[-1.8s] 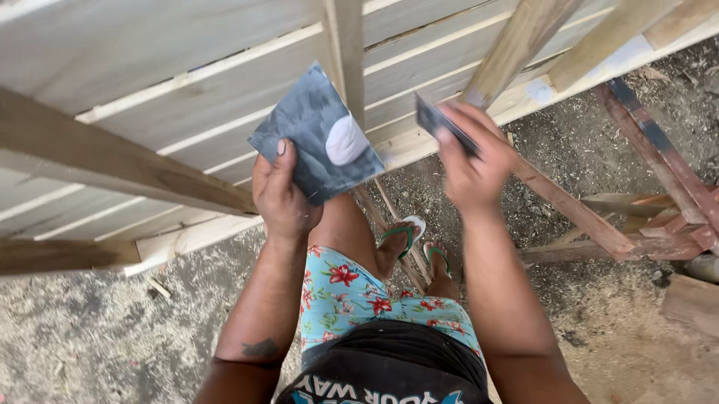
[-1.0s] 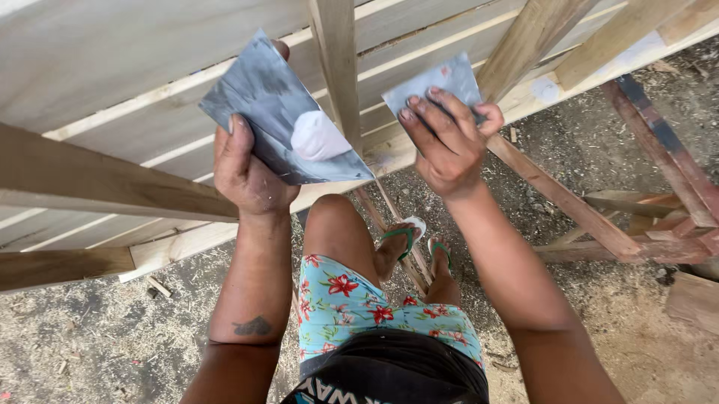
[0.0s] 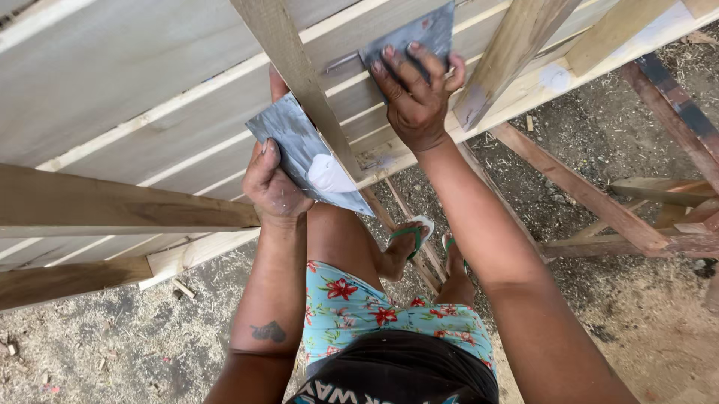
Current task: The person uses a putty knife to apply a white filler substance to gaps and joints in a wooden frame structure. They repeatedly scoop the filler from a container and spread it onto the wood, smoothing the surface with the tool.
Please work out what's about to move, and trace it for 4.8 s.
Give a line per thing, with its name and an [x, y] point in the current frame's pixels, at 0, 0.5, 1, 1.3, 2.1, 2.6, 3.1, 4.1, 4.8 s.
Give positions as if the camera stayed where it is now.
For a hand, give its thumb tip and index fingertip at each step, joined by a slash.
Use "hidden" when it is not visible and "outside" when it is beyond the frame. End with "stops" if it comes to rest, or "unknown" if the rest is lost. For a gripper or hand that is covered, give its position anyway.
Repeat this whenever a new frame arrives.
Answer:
large metal scraper plate with a blob of filler: [306, 154] [349, 143] [350, 151] [373, 138] [323, 150] [320, 148] [321, 149] [349, 162] [371, 172]
small metal putty scraper: [409, 47] [462, 137] [475, 204] [453, 176] [440, 24] [455, 8] [493, 21] [462, 199] [509, 196]
left hand: [270, 140]/[293, 93] [316, 145]/[331, 119] [314, 147]/[334, 119] [350, 148]/[369, 124] [291, 148]/[250, 82] [291, 146]/[268, 93] [287, 144]/[264, 81] [319, 178]/[329, 138] [328, 177]/[346, 138]
right hand: [399, 83]/[380, 71] [471, 164]/[501, 113] [487, 222]/[467, 206] [436, 213]/[417, 200] [418, 54]/[404, 45] [437, 50]/[429, 29] [481, 51]/[507, 2] [460, 218]/[488, 212] [518, 212]/[517, 184]

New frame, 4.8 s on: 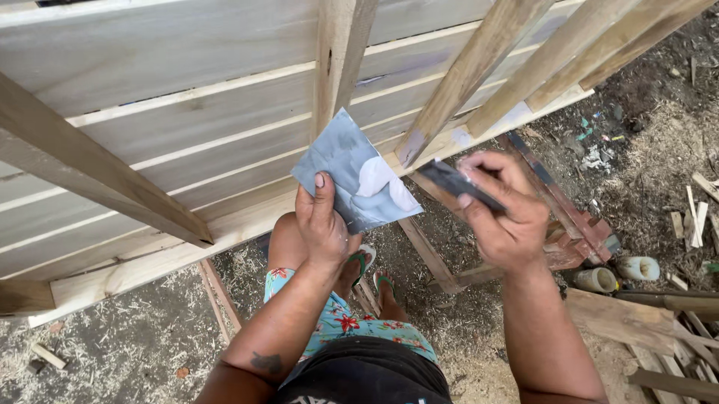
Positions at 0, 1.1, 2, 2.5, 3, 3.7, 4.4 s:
large metal scraper plate with a blob of filler: [354, 174] [366, 187] [284, 172] [295, 193] [287, 197] [301, 188] [323, 214]
small metal putty scraper: [461, 185] [467, 217] [357, 135] [362, 115] [374, 106] [391, 91] [422, 160]
left hand: [319, 175]/[332, 148] [344, 189]/[353, 175] [260, 176]/[263, 136] [272, 183]/[281, 162] [263, 182]/[272, 162] [282, 171]/[295, 148] [298, 199]/[310, 181]
right hand: [466, 199]/[467, 173] [464, 220]/[468, 208] [352, 136]/[364, 131] [354, 111]/[372, 114] unknown

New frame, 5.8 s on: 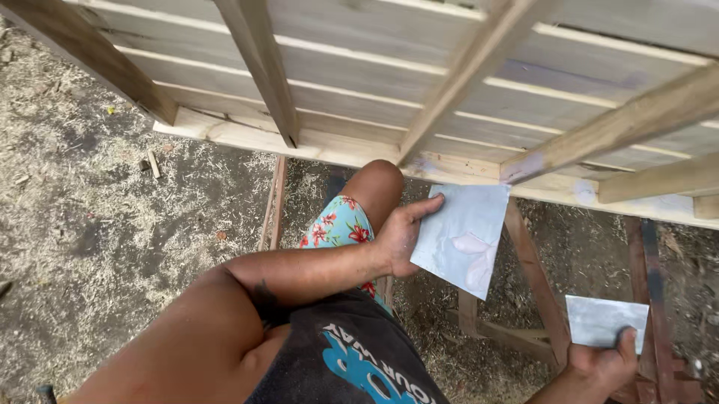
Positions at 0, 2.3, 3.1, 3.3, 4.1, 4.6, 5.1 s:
large metal scraper plate with a blob of filler: [462, 237] outside outside outside [79, 239] [170, 190] [284, 135]
small metal putty scraper: [606, 323] hidden [379, 350] [355, 311] [314, 268] [307, 272] [299, 179]
left hand: [439, 198]/[469, 206] outside outside outside [35, 233]/[74, 214] [143, 179]/[172, 176] [258, 138]/[259, 136]

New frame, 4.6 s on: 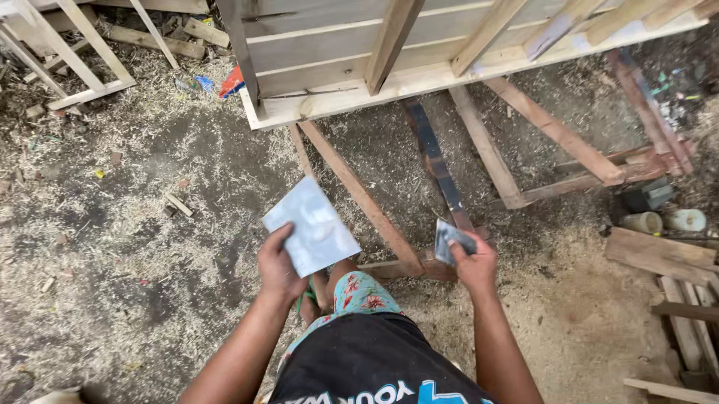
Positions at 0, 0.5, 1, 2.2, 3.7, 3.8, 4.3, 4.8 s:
large metal scraper plate with a blob of filler: [311, 227] [416, 121] [504, 80] [449, 146] [507, 94] [504, 101] [417, 148] [410, 145]
small metal putty scraper: [453, 241] [509, 146] [556, 90] outside [547, 135] [555, 130] [492, 97] [485, 80]
left hand: [286, 228]/[301, 214] [392, 134]/[396, 131] [475, 90]/[482, 95] [428, 137]/[436, 136] [499, 84]/[504, 90] [495, 94]/[501, 98] [412, 130]/[413, 137] [402, 123]/[403, 128]
right hand: [451, 246]/[455, 235] [515, 172]/[501, 145] [554, 109]/[558, 87] outside [534, 151]/[535, 136] [538, 139]/[543, 130] [489, 111]/[488, 106] [477, 95]/[477, 94]

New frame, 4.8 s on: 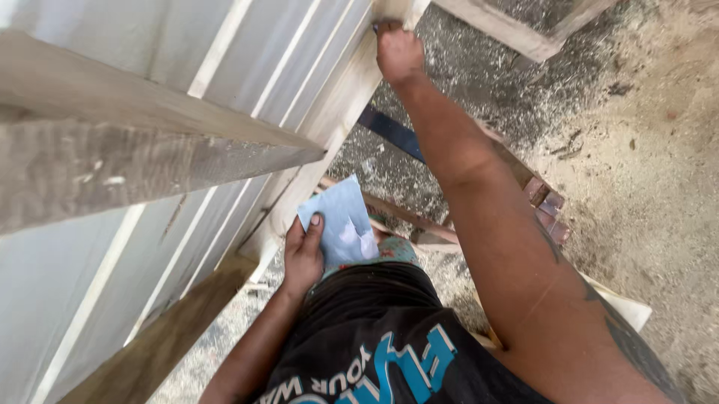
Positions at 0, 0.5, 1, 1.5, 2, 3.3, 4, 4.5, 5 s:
large metal scraper plate with a blob of filler: [340, 222] [334, 224] [306, 230] [305, 249] [320, 226] [335, 224] stops
small metal putty scraper: [386, 26] [390, 38] [390, 56] [389, 78] [387, 108] [419, 35] [408, 11] [406, 16] [409, 19]
left hand: [316, 218]/[326, 207] [313, 218]/[320, 209] [289, 237]/[290, 220] [279, 250]/[287, 234] [293, 224]/[306, 212] [306, 218]/[315, 202] stops
right hand: [392, 48]/[391, 46] [398, 52]/[398, 50] outside [384, 1]/outside [379, 86]/[377, 71] [426, 54]/[418, 35] [420, 38]/[413, 11] [418, 33]/[410, 14] [419, 38]/[407, 21]

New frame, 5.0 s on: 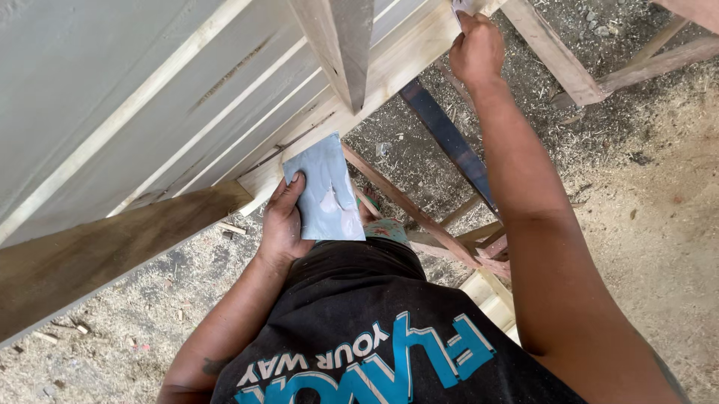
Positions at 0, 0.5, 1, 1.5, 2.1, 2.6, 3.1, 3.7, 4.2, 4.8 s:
large metal scraper plate with a blob of filler: [324, 190] [314, 190] [311, 203] [326, 189] [384, 131] [409, 172] [306, 154] [289, 142] [315, 160] [319, 168]
small metal putty scraper: [463, 8] [460, 10] [457, 11] [487, 32] [454, 189] [433, 182] [413, 183] [387, 160] [412, 94] [422, 100]
left hand: [299, 174]/[314, 164] [290, 178]/[306, 165] [286, 189]/[300, 173] [299, 174]/[311, 162] [350, 137]/[360, 116] [384, 161]/[412, 158] [274, 162]/[281, 140] [264, 173]/[268, 153] [280, 166]/[289, 151] [289, 166]/[300, 152]
right hand: [467, 31]/[460, 10] [472, 19]/[470, 18] [455, 34]/[452, 15] [490, 44]/[497, 17] [459, 192]/[458, 178] [427, 152]/[425, 133] [431, 187]/[425, 174] [393, 167]/[390, 158] [416, 95]/[422, 91] [426, 101]/[435, 95]

